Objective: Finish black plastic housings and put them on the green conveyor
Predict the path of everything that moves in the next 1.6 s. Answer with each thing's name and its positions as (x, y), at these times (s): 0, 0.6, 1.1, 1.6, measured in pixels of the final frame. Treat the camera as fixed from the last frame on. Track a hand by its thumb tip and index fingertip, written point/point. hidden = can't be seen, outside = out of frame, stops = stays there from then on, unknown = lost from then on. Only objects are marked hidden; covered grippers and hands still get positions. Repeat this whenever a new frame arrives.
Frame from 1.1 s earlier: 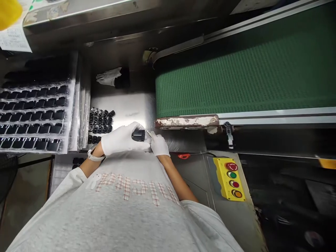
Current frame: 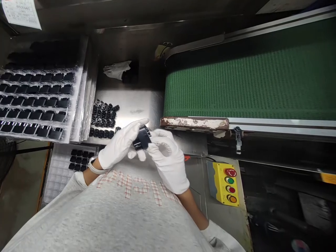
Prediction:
black plastic housing: (142, 139) (141, 138) (133, 143) (130, 141)
orange air blow gun: (187, 158) (187, 158) (197, 167) (180, 175)
left hand: (142, 124)/(150, 121) (134, 118)/(149, 128) (141, 126)/(140, 136) (136, 139)/(131, 140)
right hand: (146, 143)/(146, 143) (169, 150)/(168, 154) (177, 148)/(176, 149) (169, 177)/(166, 175)

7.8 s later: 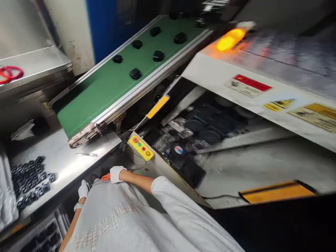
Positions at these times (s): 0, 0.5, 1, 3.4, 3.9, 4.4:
orange air blow gun: hidden (108, 180) (110, 179) (115, 151) stops
black plastic housing: (135, 74) (135, 74) (135, 74) (135, 74) (135, 74) (83, 108)

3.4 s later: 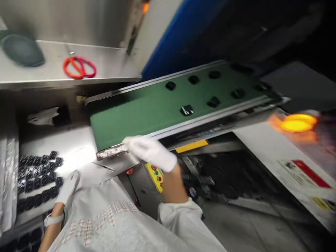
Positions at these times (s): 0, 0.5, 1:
black plastic housing: (187, 110) (187, 110) (114, 116)
right hand: (128, 144)/(125, 141) (168, 113)/(163, 116) (127, 120)/(125, 114)

